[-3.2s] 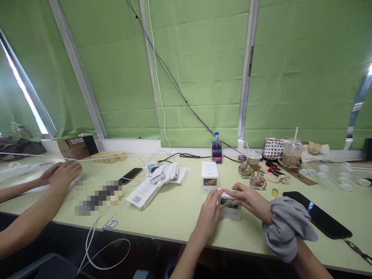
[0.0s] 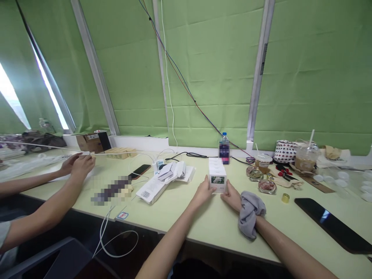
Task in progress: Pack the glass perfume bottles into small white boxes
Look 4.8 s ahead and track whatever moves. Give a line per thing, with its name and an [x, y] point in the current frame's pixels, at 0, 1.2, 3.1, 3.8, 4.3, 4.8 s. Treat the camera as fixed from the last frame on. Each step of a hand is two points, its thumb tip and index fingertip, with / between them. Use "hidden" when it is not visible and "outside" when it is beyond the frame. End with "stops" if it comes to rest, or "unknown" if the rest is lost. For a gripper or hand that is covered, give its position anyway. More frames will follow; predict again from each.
small white box with pink picture: [151, 189] [153, 198] [197, 189] [225, 197] [226, 203] [221, 198]
left hand: [215, 187]/[212, 175] [153, 210]/[147, 198] [186, 191]/[197, 186] [210, 199]/[226, 200] [218, 204]/[214, 190] [212, 199]/[204, 182]
right hand: [223, 195]/[221, 179] [229, 213]/[224, 205] [253, 218]/[261, 219] [234, 196]/[232, 177] [234, 200]/[228, 181] [235, 203]/[229, 180]

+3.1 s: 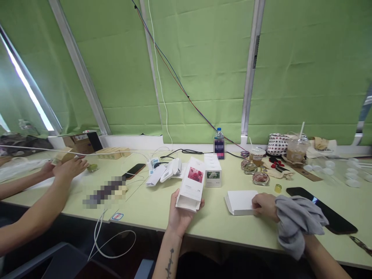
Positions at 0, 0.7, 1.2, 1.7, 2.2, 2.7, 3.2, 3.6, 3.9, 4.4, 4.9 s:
small white box with pink picture: [192, 186] [219, 192] [221, 198] [215, 193] [215, 192] [218, 196] stops
plain white cardboard insert: [241, 202] [249, 195] stops
left hand: [181, 188]/[192, 183] [205, 194]/[221, 194] [212, 199]/[209, 185] [206, 194]/[199, 178] [212, 210]/[211, 186] [217, 232]/[212, 187] [217, 229]/[211, 188] [217, 225]/[209, 184] [218, 228]/[208, 182] [215, 215]/[208, 183] [216, 217]/[210, 186]
right hand: [248, 210]/[255, 210] [229, 190]/[226, 172] [228, 194]/[222, 176] [230, 197]/[224, 175] [233, 208]/[221, 189] [238, 215]/[225, 195] [238, 222]/[227, 199] [232, 219]/[223, 196] [231, 218]/[222, 194] [233, 225]/[220, 195] [232, 215]/[221, 197]

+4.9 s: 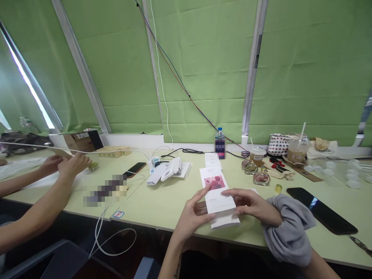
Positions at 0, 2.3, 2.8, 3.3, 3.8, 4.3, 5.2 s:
small white box with pink picture: [218, 195] [214, 190] [214, 189] [214, 189] [214, 188] [214, 185] [219, 191]
left hand: [217, 216]/[212, 184] [219, 219]/[209, 182] [218, 215]/[210, 183] [221, 220]/[209, 182] [216, 210]/[207, 182] [216, 209]/[209, 181] [212, 201]/[212, 193]

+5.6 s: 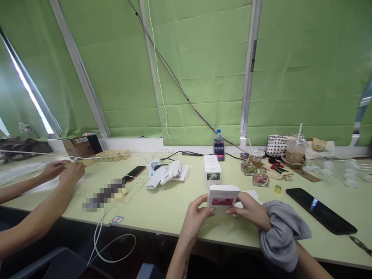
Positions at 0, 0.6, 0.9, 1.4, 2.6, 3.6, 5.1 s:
small white box with pink picture: [223, 200] [219, 206] [219, 207] [219, 207] [218, 207] [218, 208] [216, 205]
left hand: [215, 207]/[215, 196] [214, 212]/[211, 188] [213, 210]/[214, 194] [212, 208]/[205, 198] [212, 206]/[209, 189] [207, 208]/[209, 188] [211, 201]/[204, 184]
right hand: [226, 208]/[221, 197] [222, 208]/[224, 201] [223, 209]/[220, 195] [232, 192]/[229, 200] [228, 195]/[231, 194] [224, 204]/[229, 196] [227, 192]/[223, 183]

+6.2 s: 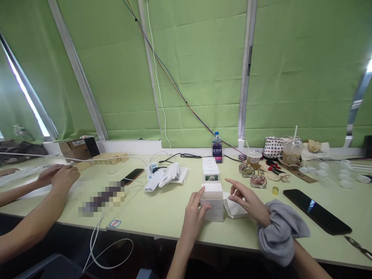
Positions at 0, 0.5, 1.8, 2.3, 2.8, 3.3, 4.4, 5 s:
plain white cardboard insert: [237, 207] [240, 203] [268, 218] [254, 222] [250, 221] [251, 219] [253, 228] [249, 228]
left hand: [207, 202]/[206, 187] [213, 207]/[203, 191] [266, 229]/[261, 199] [268, 255]/[259, 211] [262, 250]/[253, 207] [264, 267]/[252, 205] [267, 275]/[254, 216] [261, 273]/[254, 214]
right hand: [229, 196]/[224, 182] [251, 214]/[239, 193] [272, 185]/[261, 178] [261, 198]/[251, 187] [260, 204]/[261, 205] [262, 210]/[264, 214] [266, 226]/[257, 219] [258, 222]/[254, 222]

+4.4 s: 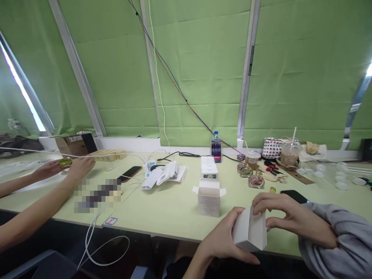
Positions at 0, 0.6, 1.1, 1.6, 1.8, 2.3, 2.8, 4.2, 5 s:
plain white cardboard insert: [251, 229] [246, 228] [240, 234] [235, 212] [234, 191] [216, 182] [217, 188] [208, 194] [213, 192]
left hand: [263, 275]/[251, 216] [257, 273]/[252, 214] [245, 275]/[249, 217] [221, 220]/[222, 202] [195, 192]/[190, 188] [209, 205]/[197, 182] [210, 206]/[202, 182] [205, 193]/[207, 189] [207, 196]/[209, 185]
right hand: [263, 226]/[254, 219] [255, 222]/[251, 223] [249, 229]/[246, 240] [254, 208]/[247, 217] [255, 192]/[249, 194] [227, 176]/[221, 179] [227, 178]/[224, 184] [214, 205]/[209, 187] [218, 197]/[219, 200]

